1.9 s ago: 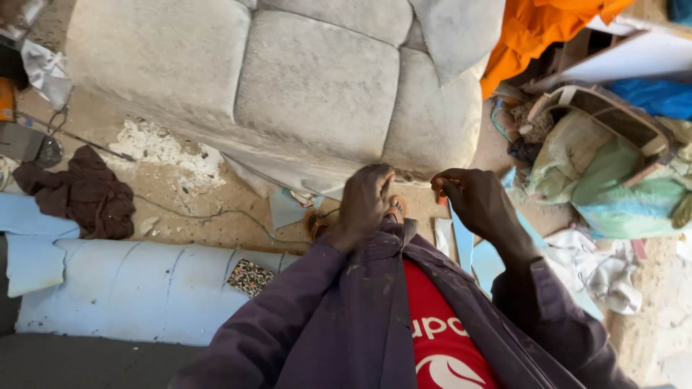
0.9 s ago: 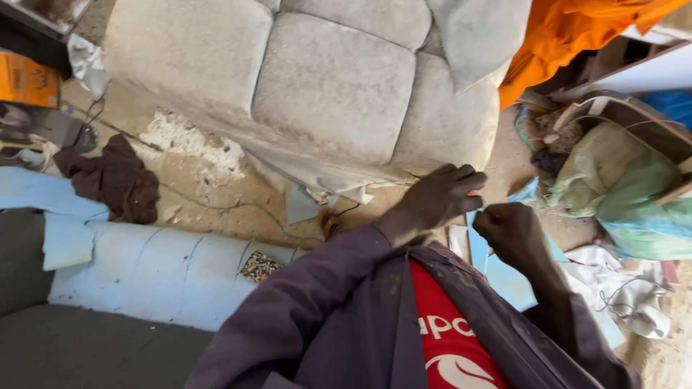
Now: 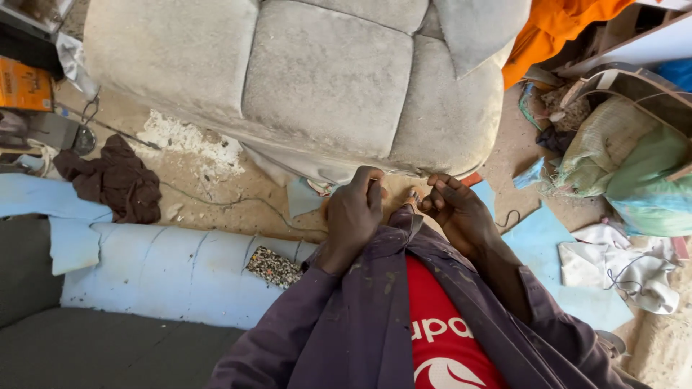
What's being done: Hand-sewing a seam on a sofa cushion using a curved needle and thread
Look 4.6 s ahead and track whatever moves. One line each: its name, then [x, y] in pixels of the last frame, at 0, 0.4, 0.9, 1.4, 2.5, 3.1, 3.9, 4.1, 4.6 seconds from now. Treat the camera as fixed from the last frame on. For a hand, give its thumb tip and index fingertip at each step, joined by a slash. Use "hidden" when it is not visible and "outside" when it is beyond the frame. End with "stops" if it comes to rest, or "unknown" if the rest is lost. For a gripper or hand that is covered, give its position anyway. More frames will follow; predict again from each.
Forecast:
curved metal needle: [387, 175] [406, 170] [411, 166] [411, 164] [400, 164] hidden hidden hidden [385, 175]
tan sewing thread: [416, 205] [418, 203] [416, 223] [420, 181] [417, 174] [423, 177] [409, 197] [405, 202] [396, 215]
left hand: [377, 183]/[381, 178] [389, 184]/[386, 178] [401, 182]/[401, 183] [402, 164]/[405, 167] [387, 179]/[385, 179] [400, 170]/[394, 174] [445, 209]/[450, 207] [376, 201]/[384, 192] [362, 193]/[379, 175]
right hand: [440, 184]/[429, 181] [439, 185]/[427, 183] [433, 190]/[421, 189] [414, 198]/[406, 199] [435, 190]/[440, 173] [447, 163]/[455, 193] [456, 223]/[470, 246] [426, 210]/[426, 213] [445, 195]/[427, 196]

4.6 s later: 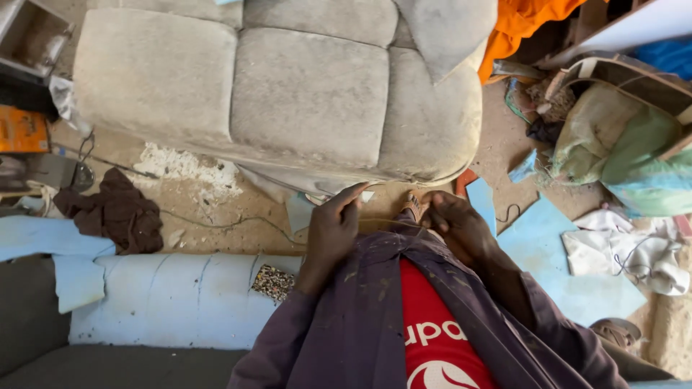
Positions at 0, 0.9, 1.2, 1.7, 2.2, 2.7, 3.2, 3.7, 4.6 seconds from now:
curved metal needle: [374, 184] [400, 172] [401, 176] [399, 171] [399, 173] [394, 174] [384, 172] hidden hidden
tan sewing thread: [389, 221] [420, 218] [419, 216] [419, 217] [403, 222] hidden hidden hidden hidden
left hand: [354, 203]/[369, 184] [379, 188]/[386, 176] [379, 187]/[389, 174] [381, 181]/[389, 171] [381, 179]/[393, 175] [387, 184]/[394, 177] [374, 186]/[372, 174] [392, 180]/[396, 183] [387, 196]/[399, 180]
right hand: [436, 197]/[419, 200] [455, 182]/[440, 195] [450, 184]/[435, 197] [436, 191]/[423, 205] [418, 194]/[408, 206] [396, 204]/[388, 201] [377, 234]/[374, 232] [391, 223]/[392, 225] [438, 178]/[446, 157]

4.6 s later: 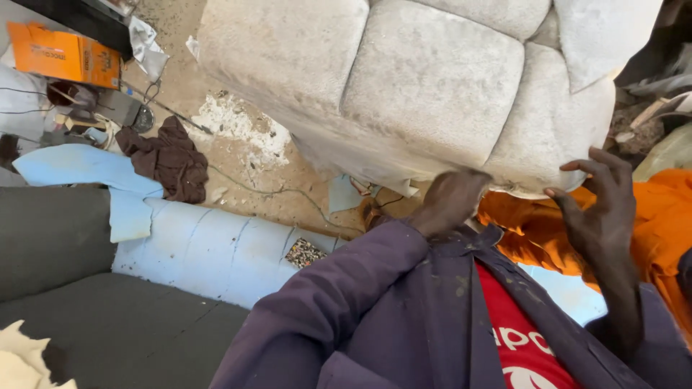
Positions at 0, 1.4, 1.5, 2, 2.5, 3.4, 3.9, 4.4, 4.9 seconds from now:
curved metal needle: hidden [497, 188] [492, 188] hidden hidden hidden [473, 167] [500, 173] [496, 174]
tan sewing thread: hidden [539, 187] [530, 189] [513, 193] [504, 198] [489, 209] [515, 193] [504, 215] [500, 218]
left hand: [476, 197]/[495, 183] [493, 191]/[495, 192] [486, 193]/[486, 193] [500, 187]/[502, 189] [499, 192]/[504, 188] [463, 196]/[465, 197] [480, 190]/[482, 190] [500, 197]/[502, 198] [497, 198]/[499, 200]
right hand: [548, 189]/[566, 170] [592, 170]/[591, 165] [563, 175]/[560, 175] [533, 185]/[558, 204] [528, 205]/[545, 221] [519, 219]/[505, 212] [544, 210]/[541, 197] [513, 220]/[513, 208] [527, 212]/[529, 209]

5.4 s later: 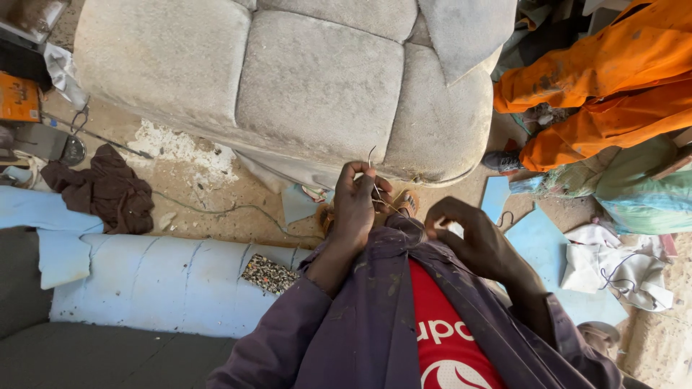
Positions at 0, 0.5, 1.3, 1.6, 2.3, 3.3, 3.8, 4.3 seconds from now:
curved metal needle: [371, 156] [391, 180] [405, 172] [404, 172] [406, 171] [406, 172] hidden hidden
tan sewing thread: [398, 211] [428, 218] [414, 217] [415, 213] [422, 211] [418, 180] hidden hidden
left hand: [369, 170]/[373, 172] [383, 192]/[389, 194] [391, 184]/[391, 185] [393, 188]/[393, 187] [393, 185]/[390, 183] [393, 167]/[394, 170] [399, 174]/[397, 168] [384, 178]/[382, 178]
right hand: [426, 231]/[424, 228] [447, 193]/[434, 190] [453, 191]/[444, 192] [450, 194]/[442, 196] [439, 209]/[430, 208] [425, 179]/[433, 193] [427, 179]/[434, 192] [421, 179]/[430, 195]

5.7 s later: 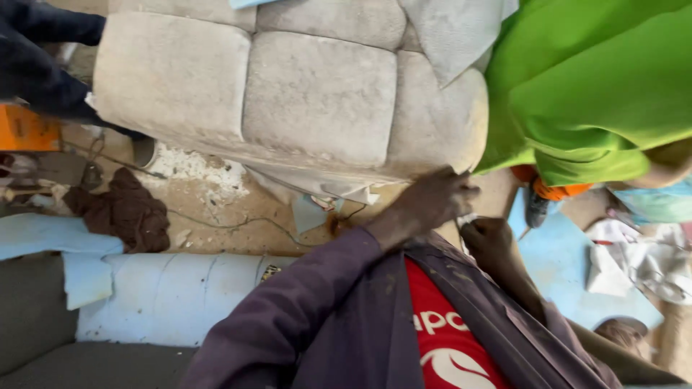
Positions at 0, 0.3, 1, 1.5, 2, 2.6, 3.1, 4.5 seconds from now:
tan sewing thread: hidden [433, 222] [398, 245] [429, 209] [423, 208] [420, 196] hidden hidden
left hand: [470, 211]/[473, 211] [432, 228]/[426, 212] [360, 228]/[372, 231] [400, 182]/[400, 176] [407, 178]/[402, 192] [414, 172]/[415, 178] [411, 175]/[415, 175] [413, 183]/[414, 179]
right hand: [464, 228]/[468, 243] [459, 213]/[445, 226] [437, 205]/[427, 206] [433, 202]/[424, 201] [425, 202]/[416, 202] [425, 201]/[418, 201] [423, 200]/[417, 199] [429, 203]/[421, 200]

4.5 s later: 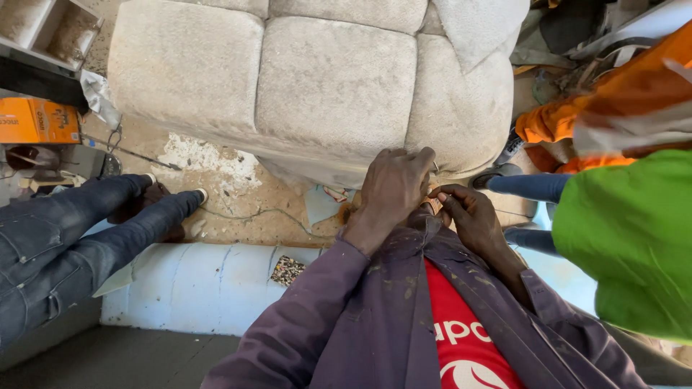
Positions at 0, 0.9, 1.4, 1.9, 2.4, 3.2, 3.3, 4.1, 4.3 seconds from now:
tan sewing thread: hidden hidden hidden hidden hidden hidden [420, 203] [441, 215] [443, 203]
left hand: [423, 174]/[425, 170] [442, 173]/[443, 175] [417, 175]/[420, 168] [435, 177]/[433, 178] [464, 191]/[458, 189] [442, 202]/[447, 199] [410, 197]/[419, 207] [414, 197]/[431, 192] [415, 180]/[423, 174]
right hand: [440, 194]/[431, 192] [441, 197]/[435, 194] [445, 260]/[410, 256] [443, 183]/[443, 182] [453, 203]/[463, 219] [464, 202]/[455, 207] [446, 203]/[430, 188] [481, 186]/[471, 189] [479, 193]/[470, 205]

